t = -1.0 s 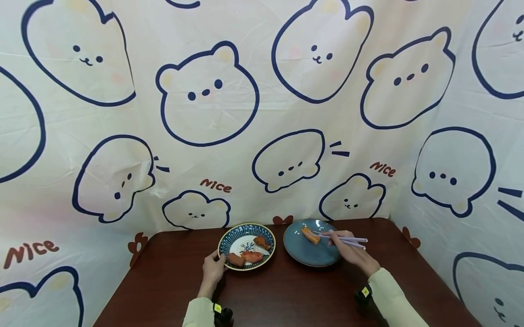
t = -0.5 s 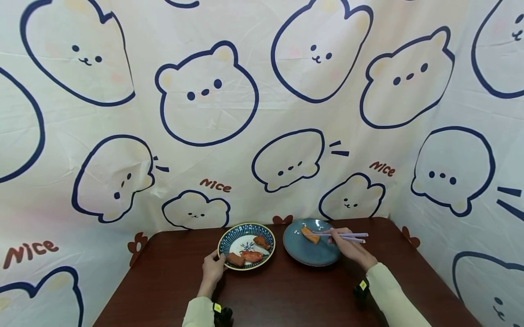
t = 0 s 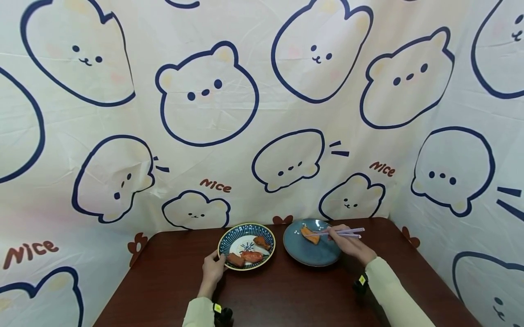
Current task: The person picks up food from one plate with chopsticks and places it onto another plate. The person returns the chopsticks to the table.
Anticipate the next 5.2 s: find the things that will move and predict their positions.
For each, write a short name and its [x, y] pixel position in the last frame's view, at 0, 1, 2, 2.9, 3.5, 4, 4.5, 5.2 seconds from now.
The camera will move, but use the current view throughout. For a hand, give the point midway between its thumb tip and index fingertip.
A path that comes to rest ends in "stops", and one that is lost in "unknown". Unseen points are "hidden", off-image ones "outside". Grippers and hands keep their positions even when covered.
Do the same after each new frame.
pair of lilac chopsticks: [339, 233] [342, 232] [344, 229] [345, 228] [338, 232] [330, 238] [325, 246] [318, 258]
right hand: [322, 236] [326, 235] [330, 233] [331, 235] [324, 237] [320, 244] [314, 246] [305, 253]

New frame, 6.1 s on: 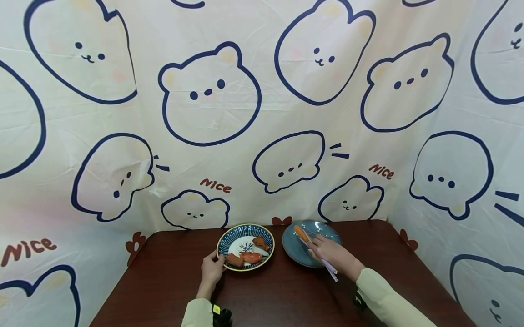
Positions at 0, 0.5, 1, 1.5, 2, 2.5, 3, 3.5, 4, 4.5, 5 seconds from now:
orange piece of food: [302, 234] [301, 232] [299, 231] [297, 231] [292, 229] [287, 228] [282, 227] [279, 227] [274, 226] stops
pair of lilac chopsticks: [318, 256] [317, 254] [316, 253] [315, 253] [311, 253] [306, 251] [301, 250] [297, 250] [294, 249] stops
right hand: [303, 249] [304, 248] [302, 247] [299, 247] [295, 245] [290, 243] [285, 243] [282, 242] [278, 241] stops

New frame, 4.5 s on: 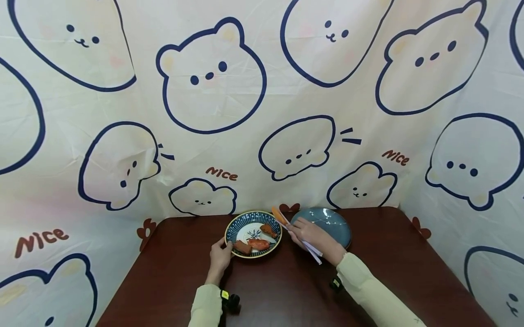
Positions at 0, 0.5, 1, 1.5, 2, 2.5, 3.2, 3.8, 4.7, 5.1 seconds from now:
orange piece of food: [279, 216] [278, 217] [272, 218] [267, 218] [263, 220] [257, 223] [251, 231] [254, 232] stops
pair of lilac chopsticks: [300, 240] [298, 239] [292, 237] [288, 235] [284, 235] [278, 235] [271, 237] [277, 234] stops
right hand: [283, 231] [281, 231] [276, 230] [271, 229] [266, 230] [259, 231] [257, 238] [262, 232] stops

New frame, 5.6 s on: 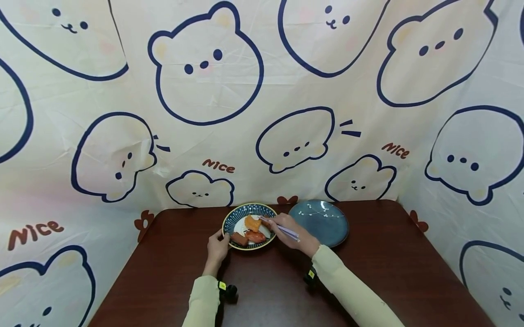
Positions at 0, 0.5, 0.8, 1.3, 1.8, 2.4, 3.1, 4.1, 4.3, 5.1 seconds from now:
pair of lilac chopsticks: [279, 227] [285, 226] [304, 221] [351, 220] [357, 231] [364, 244] [361, 245] [360, 247] [362, 247] [370, 245]
right hand: [261, 222] [269, 224] [289, 220] [332, 216] unknown

